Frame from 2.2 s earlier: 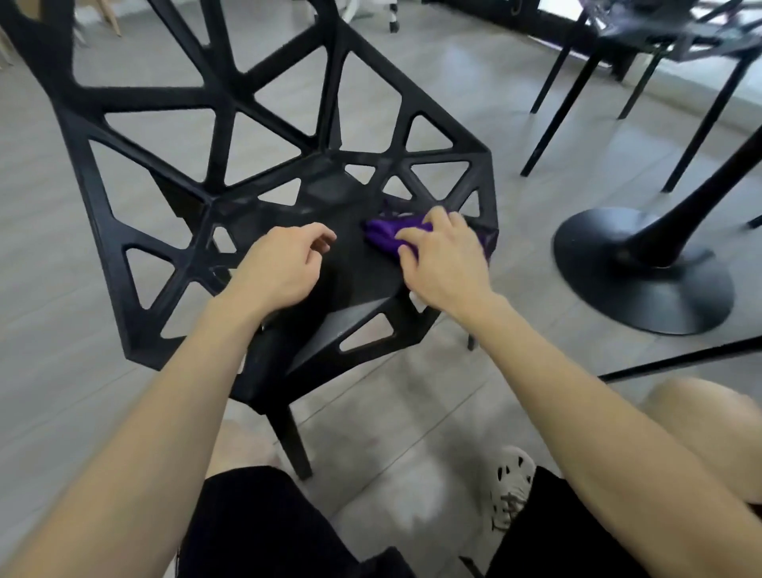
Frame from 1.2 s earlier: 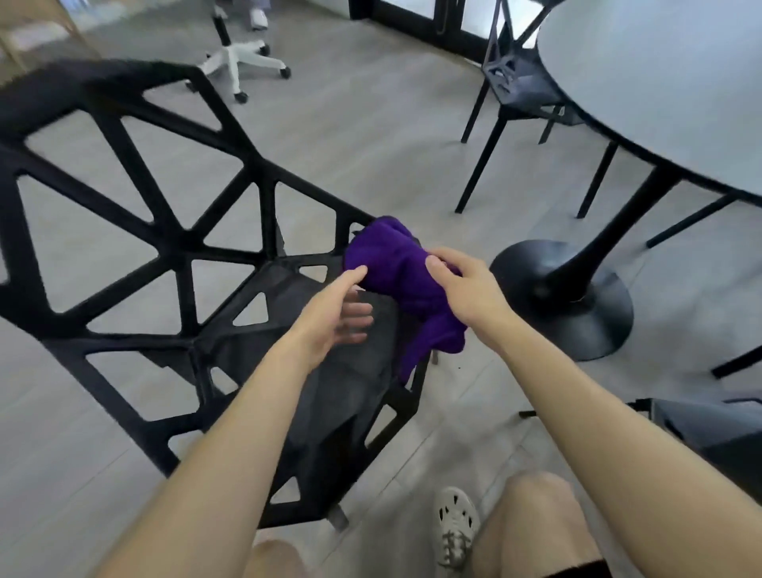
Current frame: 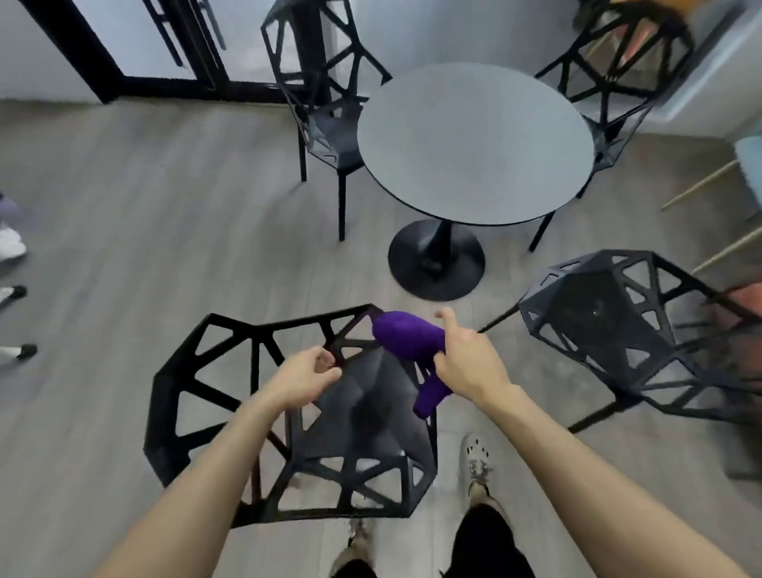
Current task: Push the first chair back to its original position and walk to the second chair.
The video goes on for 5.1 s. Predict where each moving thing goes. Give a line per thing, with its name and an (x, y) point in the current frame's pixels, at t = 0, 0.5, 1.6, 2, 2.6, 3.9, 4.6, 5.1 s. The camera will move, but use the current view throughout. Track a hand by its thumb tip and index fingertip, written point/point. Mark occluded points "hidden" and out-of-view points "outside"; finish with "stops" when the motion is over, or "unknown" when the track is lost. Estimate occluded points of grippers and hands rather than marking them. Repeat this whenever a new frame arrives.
purple towel: (414, 346) (361, 493) (238, 487) (329, 438) (407, 479) outside outside outside
black lattice chair: (310, 411) (311, 402) (342, 397) (344, 353) (367, 309) stops
left hand: (340, 368)/(333, 366) (175, 414)/(220, 397) (189, 374)/(194, 362) (213, 351)/(211, 347) (361, 483)/(405, 435) outside outside outside
right hand: (449, 357)/(438, 331) (379, 498)/(373, 494) (221, 494)/(223, 491) (308, 436)/(309, 433) (433, 458)/(437, 460) outside outside outside

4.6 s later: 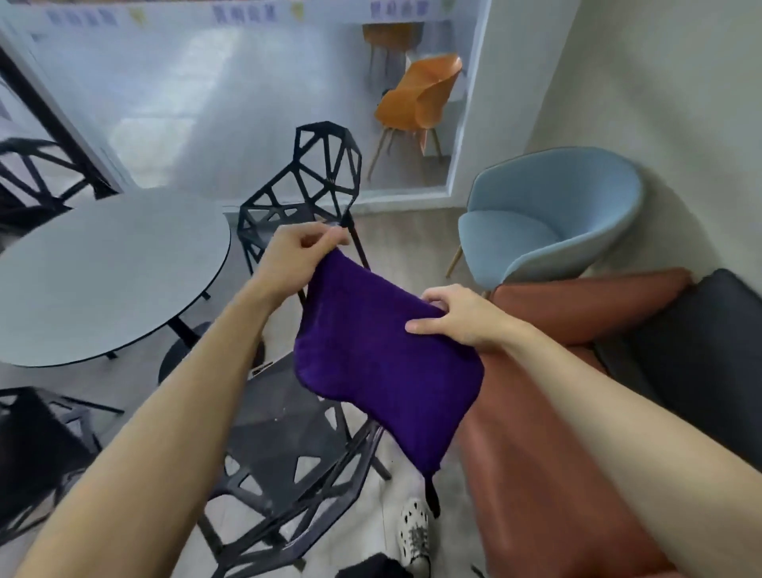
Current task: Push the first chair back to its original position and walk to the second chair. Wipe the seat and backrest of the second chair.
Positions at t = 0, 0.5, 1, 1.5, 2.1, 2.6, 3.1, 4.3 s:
purple towel: (387, 358) (324, 257) (283, 280) (302, 387) (305, 408) (318, 439) (361, 428) (342, 396)
black lattice chair: (292, 459) (292, 459) (292, 459) (292, 459) (288, 463) (283, 502) (263, 490) (261, 478)
left hand: (347, 232)/(353, 239) (243, 224)/(250, 242) (308, 286)/(305, 284) (292, 547)/(305, 547) (376, 429)/(365, 452) (341, 545)/(331, 552) (370, 495)/(360, 513) (320, 547)/(313, 537)
right hand: (405, 325)/(413, 319) (345, 251)/(342, 250) (259, 247)/(268, 274) (270, 362)/(269, 369) (287, 403)/(285, 408) (307, 436)/(299, 443) (365, 423)/(359, 430) (333, 397)/(329, 398)

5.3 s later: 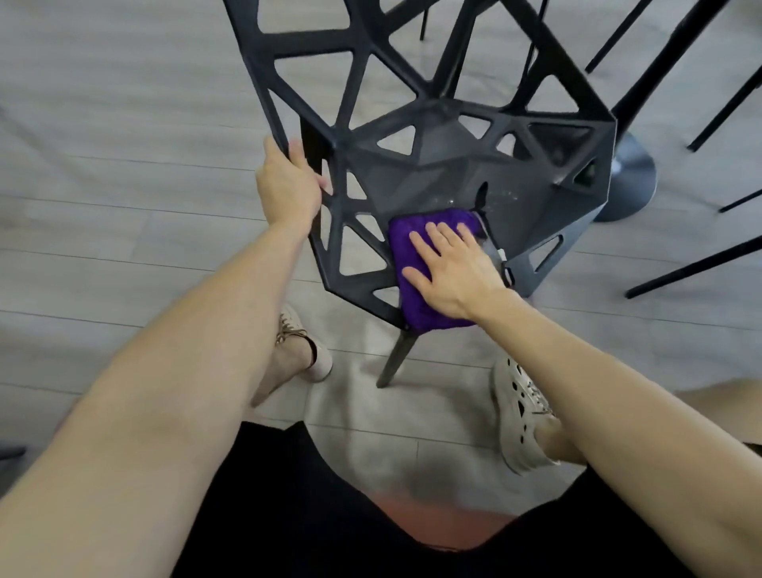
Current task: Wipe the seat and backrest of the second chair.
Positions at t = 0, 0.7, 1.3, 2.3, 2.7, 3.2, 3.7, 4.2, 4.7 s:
purple towel: (438, 268) (410, 166) (423, 251) (539, 200) (433, 263) (433, 270) (475, 249) (411, 284) (354, 178)
black lattice chair: (423, 161) (422, 149) (420, 146) (410, 166) (418, 165) (421, 159) (417, 157) (408, 170) (412, 158)
left hand: (288, 137)/(294, 155) (281, 145)/(277, 142) (347, 182)/(341, 146) (363, 216)/(345, 194) (361, 220)/(348, 193) (345, 228)/(334, 242) (307, 214)/(268, 184) (268, 173)/(258, 180) (255, 154)/(252, 168)
right hand: (408, 264)/(418, 230) (381, 165)/(387, 138) (394, 255)/(397, 227) (510, 203)/(518, 177) (402, 274)/(402, 241) (395, 276)/(404, 246) (438, 251)/(450, 222) (371, 300)/(381, 250) (325, 175)/(333, 149)

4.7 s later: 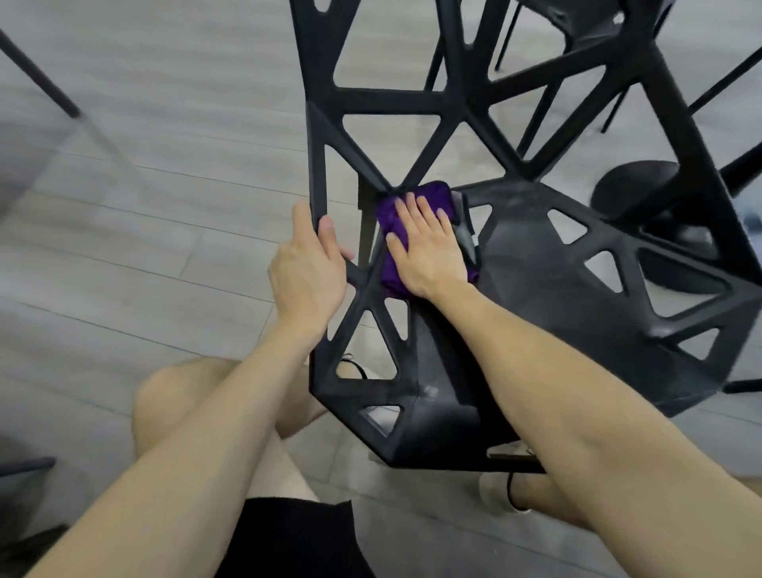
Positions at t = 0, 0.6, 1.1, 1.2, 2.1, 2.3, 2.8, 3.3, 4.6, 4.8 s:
purple towel: (423, 238) (410, 311) (401, 316) (394, 370) (376, 291) (379, 331) (356, 168) (334, 146) (362, 254) (368, 317)
black lattice chair: (500, 232) (504, 242) (500, 243) (505, 244) (501, 248) (502, 244) (500, 233) (497, 238) (509, 259) (511, 258)
left hand: (323, 220)/(317, 231) (314, 213)/(323, 230) (312, 212)/(328, 220) (313, 210)/(333, 220) (323, 286)/(320, 245) (324, 286)/(316, 246) (318, 219)/(316, 168) (319, 224)/(317, 196) (288, 312)/(323, 288) (272, 294)/(320, 289)
right hand: (392, 234)/(402, 203) (376, 306)/(378, 269) (378, 308)/(380, 279) (368, 367)/(363, 338) (367, 296)/(374, 279) (385, 319)/(374, 321) (353, 195)/(339, 155) (320, 160)/(315, 118) (361, 265)/(352, 226) (376, 336)/(341, 307)

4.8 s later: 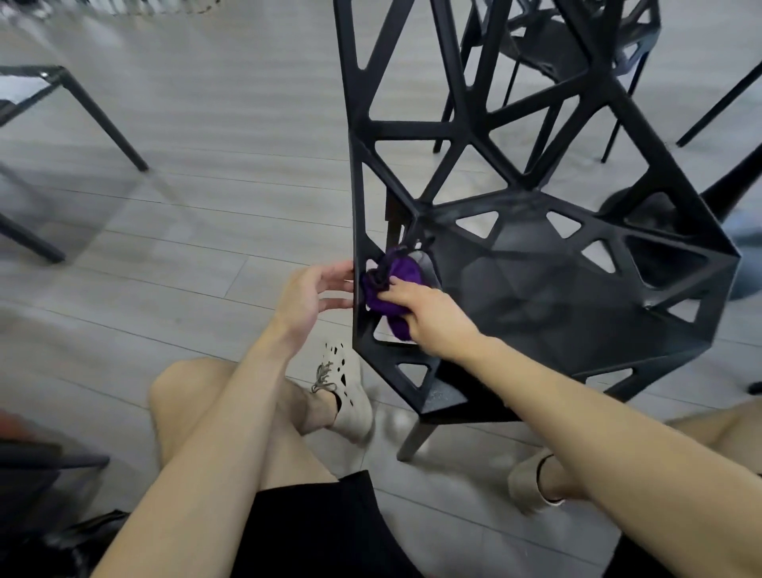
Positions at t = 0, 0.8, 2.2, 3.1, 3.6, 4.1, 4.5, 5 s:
purple towel: (396, 292) (393, 320) (390, 334) (588, 361) (671, 321) (689, 297) (690, 363) (699, 278)
black lattice chair: (510, 236) (507, 248) (509, 246) (505, 245) (502, 241) (497, 233) (495, 256) (491, 250)
left hand: (323, 271)/(358, 270) (334, 262)/(366, 263) (356, 301)/(353, 258) (442, 315)/(451, 297) (576, 314)/(562, 280) (626, 358)/(586, 293) (591, 410)/(570, 340) (598, 288)/(626, 252)
right hand: (404, 307)/(375, 285) (405, 356)/(376, 324) (388, 344)/(379, 320) (566, 391)/(572, 357) (641, 321)/(701, 299) (682, 284)/(713, 305) (687, 355)/(719, 380) (678, 258)/(710, 270)

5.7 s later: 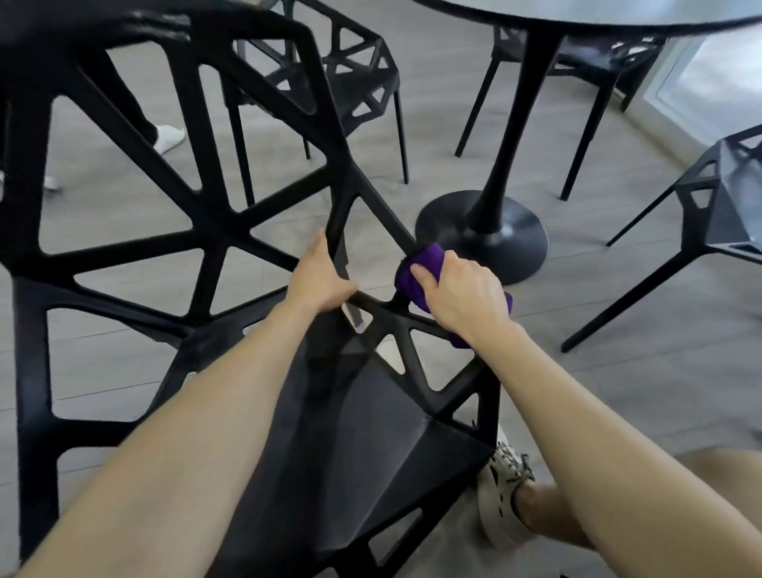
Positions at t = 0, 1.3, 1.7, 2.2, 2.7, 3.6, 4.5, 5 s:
purple towel: (435, 284) (463, 321) (464, 249) (409, 291) (384, 346) (423, 363) (364, 327) (333, 299)
left hand: (354, 288)/(326, 238) (341, 278)/(312, 244) (336, 354)/(322, 324) (321, 376)/(322, 342) (305, 383)/(321, 343) (328, 379)/(322, 339) (296, 380)/(310, 361) (280, 330)/(245, 291)
right hand: (418, 263)/(447, 279) (456, 323)/(477, 322) (442, 266)/(467, 231) (418, 310)/(409, 281) (381, 371)/(355, 345) (433, 378)/(399, 365) (385, 345)/(355, 311) (327, 308)/(320, 293)

